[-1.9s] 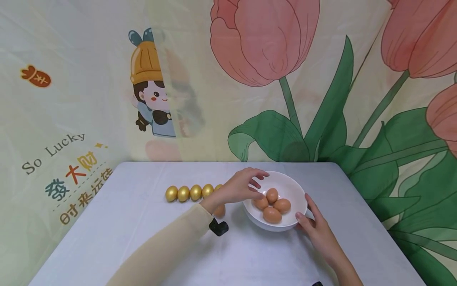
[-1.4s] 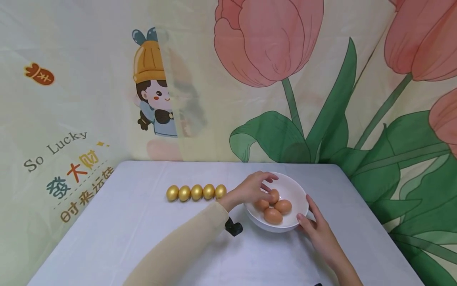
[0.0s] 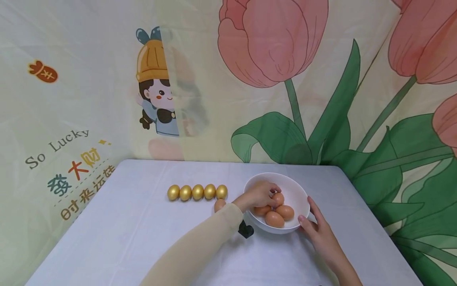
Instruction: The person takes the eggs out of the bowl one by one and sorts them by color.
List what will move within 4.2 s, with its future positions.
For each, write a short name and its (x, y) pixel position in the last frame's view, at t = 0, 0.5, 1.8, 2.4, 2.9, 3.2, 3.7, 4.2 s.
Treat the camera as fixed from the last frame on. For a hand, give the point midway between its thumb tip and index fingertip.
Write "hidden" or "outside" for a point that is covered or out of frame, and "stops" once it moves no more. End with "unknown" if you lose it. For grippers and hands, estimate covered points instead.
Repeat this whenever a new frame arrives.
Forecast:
brown egg: (278, 199) (279, 195) (280, 187) (280, 185) (268, 182) (253, 182) (225, 183) (208, 193)
left hand: (279, 200) (281, 196) (282, 187) (281, 185) (267, 182) (253, 182) (224, 183) (206, 195)

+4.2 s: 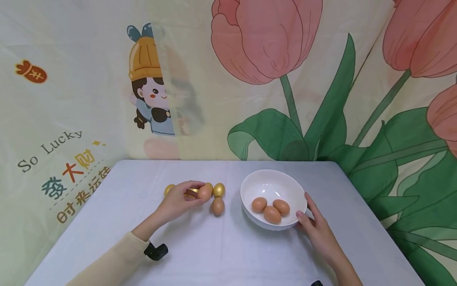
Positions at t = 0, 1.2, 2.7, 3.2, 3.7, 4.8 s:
brown egg: (205, 192) (205, 206) stops
left hand: (203, 194) (205, 207) (229, 187) (270, 197) (283, 201) (286, 209)

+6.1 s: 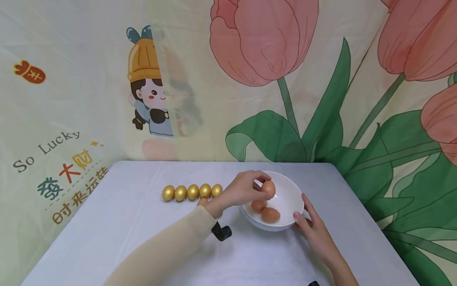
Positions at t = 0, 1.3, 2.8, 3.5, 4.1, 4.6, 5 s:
brown egg: (268, 189) (197, 192) (191, 207) stops
left hand: (270, 189) (197, 193) (189, 207) (188, 206) (194, 193) (217, 185) (237, 186)

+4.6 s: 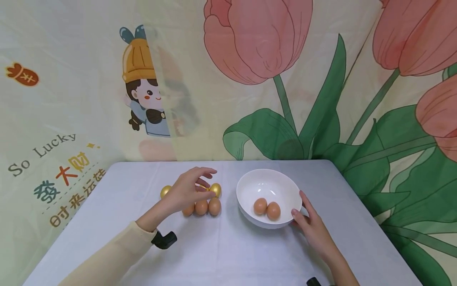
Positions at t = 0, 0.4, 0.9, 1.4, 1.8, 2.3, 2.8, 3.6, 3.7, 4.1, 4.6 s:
brown egg: (273, 211) (273, 211) (273, 211) (273, 211) (273, 211) (276, 210) (279, 206) (278, 209) (278, 209) (278, 204) (269, 195)
left hand: (214, 185) (235, 185) (260, 192) (271, 199) (275, 204) (277, 208) (281, 208) (281, 209) (281, 208) (281, 204) (272, 195)

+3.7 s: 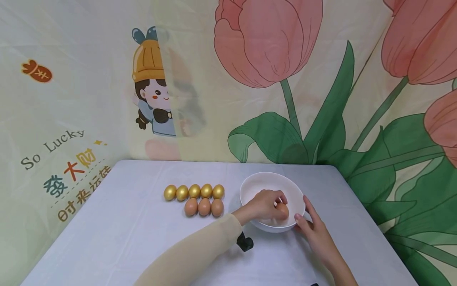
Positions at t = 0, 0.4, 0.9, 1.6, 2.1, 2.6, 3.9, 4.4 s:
brown egg: (281, 212) (281, 207) (273, 198) (237, 190) (202, 193) (180, 198) (177, 208) (178, 207)
left hand: (285, 211) (285, 207) (277, 198) (240, 190) (204, 192) (181, 197) (177, 206) (176, 205)

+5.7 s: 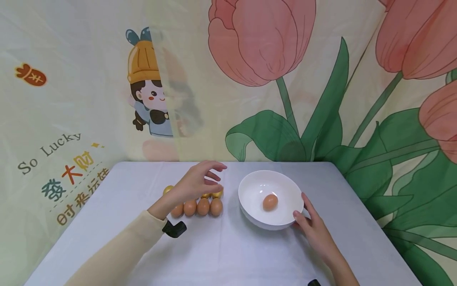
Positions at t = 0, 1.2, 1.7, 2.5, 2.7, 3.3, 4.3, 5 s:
brown egg: (271, 202) (271, 202) (275, 212) (276, 209) (275, 205) (251, 189) (188, 191) (165, 201)
left hand: (223, 179) (272, 197) (278, 205) (280, 207) (279, 202) (256, 186) (190, 188) (166, 199)

